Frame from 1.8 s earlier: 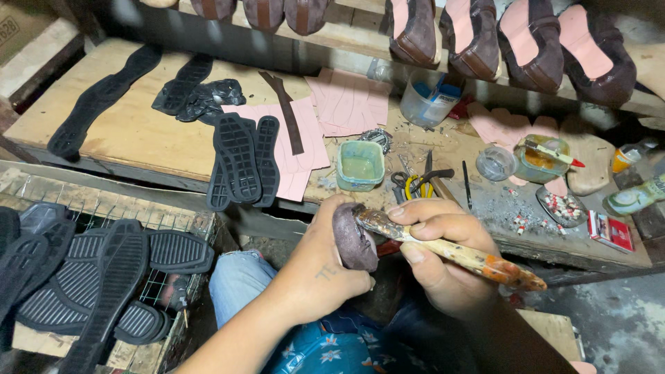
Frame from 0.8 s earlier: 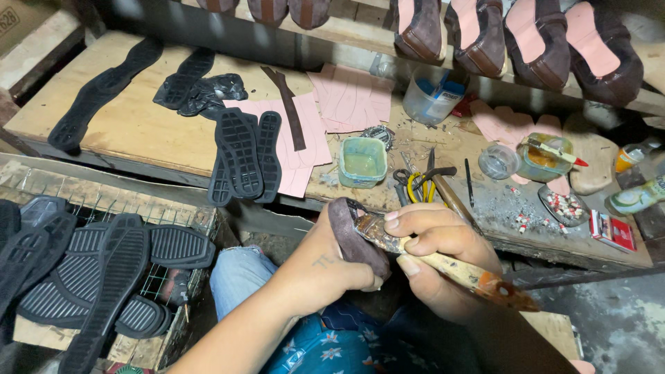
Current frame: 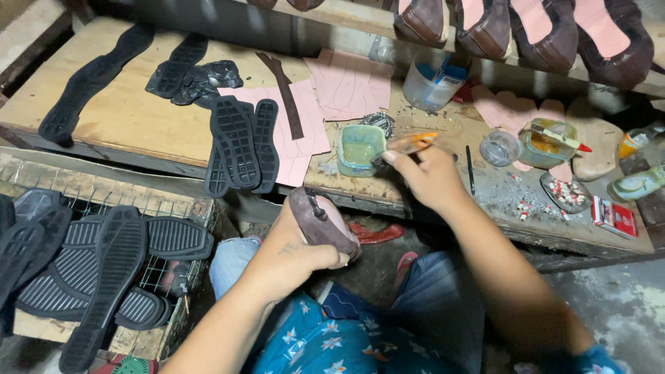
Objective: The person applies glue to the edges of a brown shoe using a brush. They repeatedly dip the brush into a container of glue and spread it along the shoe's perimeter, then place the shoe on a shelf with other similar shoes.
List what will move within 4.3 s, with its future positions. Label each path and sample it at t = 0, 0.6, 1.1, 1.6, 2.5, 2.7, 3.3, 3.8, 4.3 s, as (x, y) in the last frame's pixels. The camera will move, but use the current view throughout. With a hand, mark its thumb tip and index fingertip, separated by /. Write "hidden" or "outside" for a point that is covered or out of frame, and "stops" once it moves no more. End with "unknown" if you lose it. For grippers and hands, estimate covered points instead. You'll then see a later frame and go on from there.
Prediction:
brown shoe on a last: (323, 225) (299, 223) (304, 223) (309, 230) (355, 251) (349, 248) (343, 242) (347, 246) (352, 244)
glue brush with orange-tipped handle: (405, 149) (371, 118) (363, 121) (405, 134) (465, 223) (459, 216) (455, 224) (463, 230) (457, 225)
left hand: (338, 259)/(339, 241) (316, 259)/(301, 201) (320, 260)/(305, 203) (323, 268)/(311, 196) (362, 291)/(354, 205) (355, 287)/(342, 200) (346, 278)/(333, 195) (358, 287)/(346, 208) (364, 285)/(354, 213)
right hand: (391, 159)/(392, 154) (359, 120)/(367, 124) (351, 126)/(357, 120) (394, 137)/(393, 143) (436, 231)/(440, 215) (433, 222)/(432, 206) (422, 233)/(424, 215) (423, 238)/(427, 218) (417, 232)/(421, 214)

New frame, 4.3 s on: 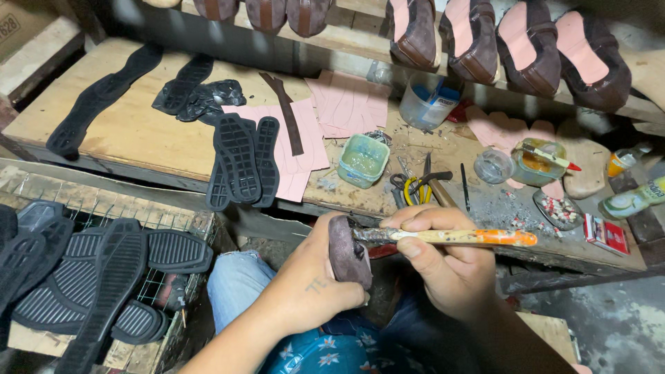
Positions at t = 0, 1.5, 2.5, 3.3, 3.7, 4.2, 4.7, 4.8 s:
brown shoe on a last: (349, 255) (346, 266) (362, 274) (368, 281) (362, 280) (357, 280) (344, 285) (343, 286)
glue brush with orange-tipped handle: (445, 237) (427, 252) (448, 227) (464, 229) (449, 240) (446, 250) (450, 187) (422, 161)
left hand: (360, 293)/(351, 226) (355, 288)/(358, 228) (363, 268)/(355, 186) (372, 277)/(367, 195) (366, 277)/(359, 193) (359, 271)/(356, 193) (327, 262)/(338, 214) (317, 262)/(333, 221)
right hand: (409, 244)/(412, 227) (391, 254)/(396, 237) (424, 230)/(421, 202) (426, 229)/(423, 211) (413, 237)/(409, 221) (411, 249)/(407, 233) (420, 194)/(418, 183) (403, 170)/(404, 163)

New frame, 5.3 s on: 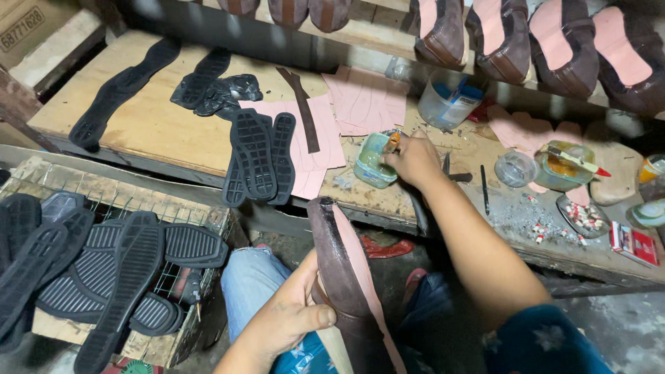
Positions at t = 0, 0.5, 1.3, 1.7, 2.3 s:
brown shoe on a last: (348, 287) (353, 285) (394, 286) stops
glue brush with orange-tipped handle: (389, 151) (439, 149) (504, 210) (522, 208) (537, 227)
left hand: (331, 312)/(343, 240) (335, 271)/(323, 210) (398, 293)/(376, 208) (403, 305)/(381, 212) (408, 311)/(385, 215)
right hand: (383, 160)/(390, 149) (422, 156)/(423, 159) (476, 209)/(475, 197) (485, 214)/(492, 199) (491, 228)/(503, 210)

